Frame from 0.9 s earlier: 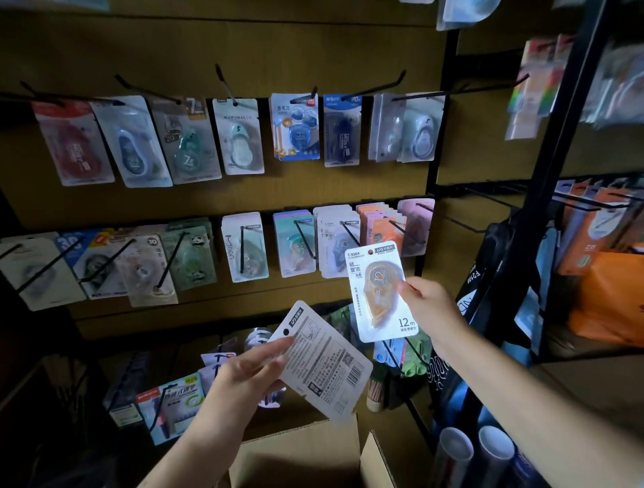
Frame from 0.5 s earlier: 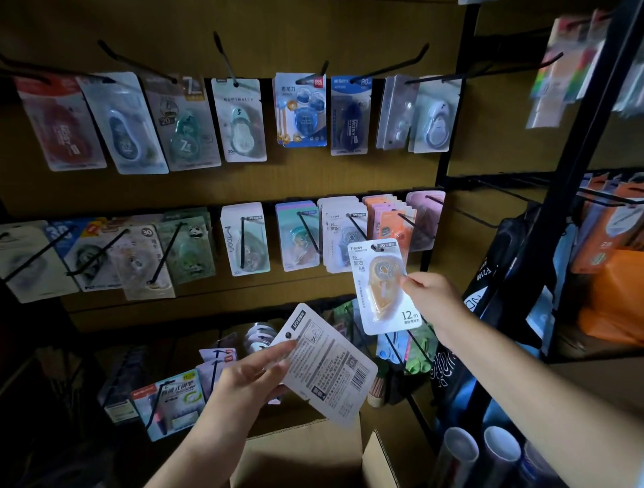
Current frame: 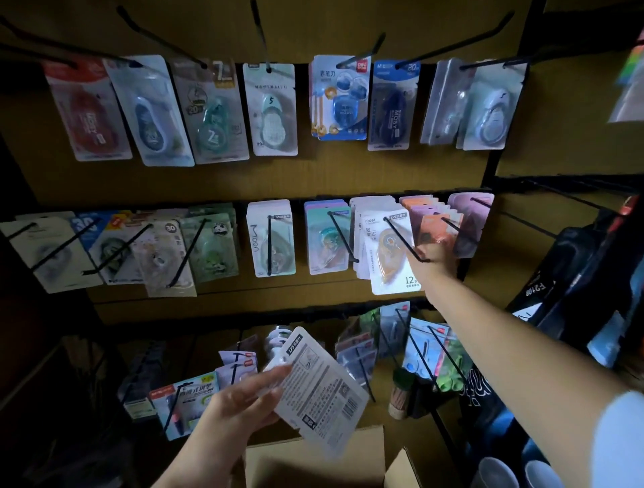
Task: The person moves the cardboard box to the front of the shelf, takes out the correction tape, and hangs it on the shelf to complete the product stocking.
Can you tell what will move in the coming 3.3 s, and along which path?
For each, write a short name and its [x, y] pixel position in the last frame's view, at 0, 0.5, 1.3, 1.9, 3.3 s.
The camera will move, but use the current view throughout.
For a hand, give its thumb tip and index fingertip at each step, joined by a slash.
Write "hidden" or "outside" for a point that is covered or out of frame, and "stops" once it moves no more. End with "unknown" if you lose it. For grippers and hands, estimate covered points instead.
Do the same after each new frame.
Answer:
pink correction tape pack: [317, 390] [312, 382] [336, 403] [367, 391] [391, 252]
left hand: [278, 390]/[295, 371] [265, 382]/[281, 362] [285, 384]/[313, 398] [300, 384]/[319, 385] [294, 372]/[301, 343]
right hand: [407, 248]/[414, 249] [346, 411]/[335, 349] [358, 420]/[343, 394] [393, 388]/[381, 393] [410, 256]/[411, 263]

